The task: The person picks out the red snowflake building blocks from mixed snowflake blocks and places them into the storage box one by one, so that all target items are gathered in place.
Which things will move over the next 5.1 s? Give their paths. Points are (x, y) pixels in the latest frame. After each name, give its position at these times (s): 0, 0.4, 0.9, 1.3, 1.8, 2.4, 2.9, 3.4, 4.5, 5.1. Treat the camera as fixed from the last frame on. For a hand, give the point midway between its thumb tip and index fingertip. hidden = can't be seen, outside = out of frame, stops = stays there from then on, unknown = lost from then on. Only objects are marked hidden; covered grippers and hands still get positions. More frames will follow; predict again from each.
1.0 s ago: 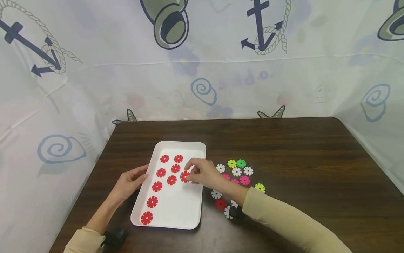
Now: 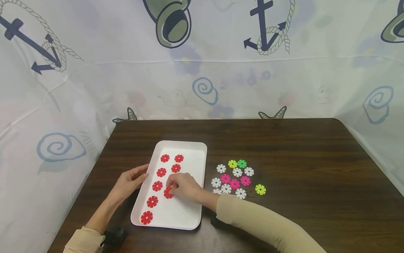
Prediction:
right hand: (163, 190) (164, 191) (164, 191) (164, 191) (165, 189) (180, 178) (201, 173) (210, 176) (214, 199) (214, 205)

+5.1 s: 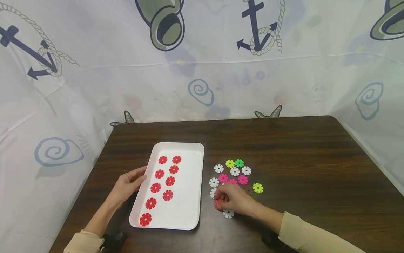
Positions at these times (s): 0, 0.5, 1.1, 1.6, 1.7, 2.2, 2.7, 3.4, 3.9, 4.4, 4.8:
red snowflake block: (218, 204) (218, 205) (218, 205) (219, 205) (219, 205) (220, 205) (219, 204) (212, 193) (194, 192) (176, 199) (168, 208)
right hand: (212, 205) (212, 205) (212, 205) (212, 205) (212, 205) (212, 205) (212, 205) (204, 194) (186, 193) (168, 200) (160, 209)

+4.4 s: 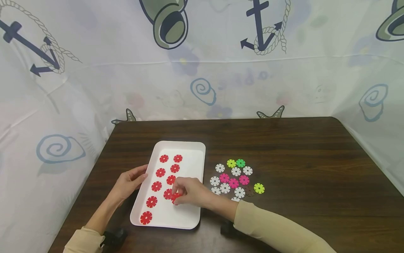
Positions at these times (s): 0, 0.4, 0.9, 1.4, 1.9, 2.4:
red snowflake block: (177, 198) (169, 207) (163, 211) stops
right hand: (169, 199) (161, 208) (155, 212) stops

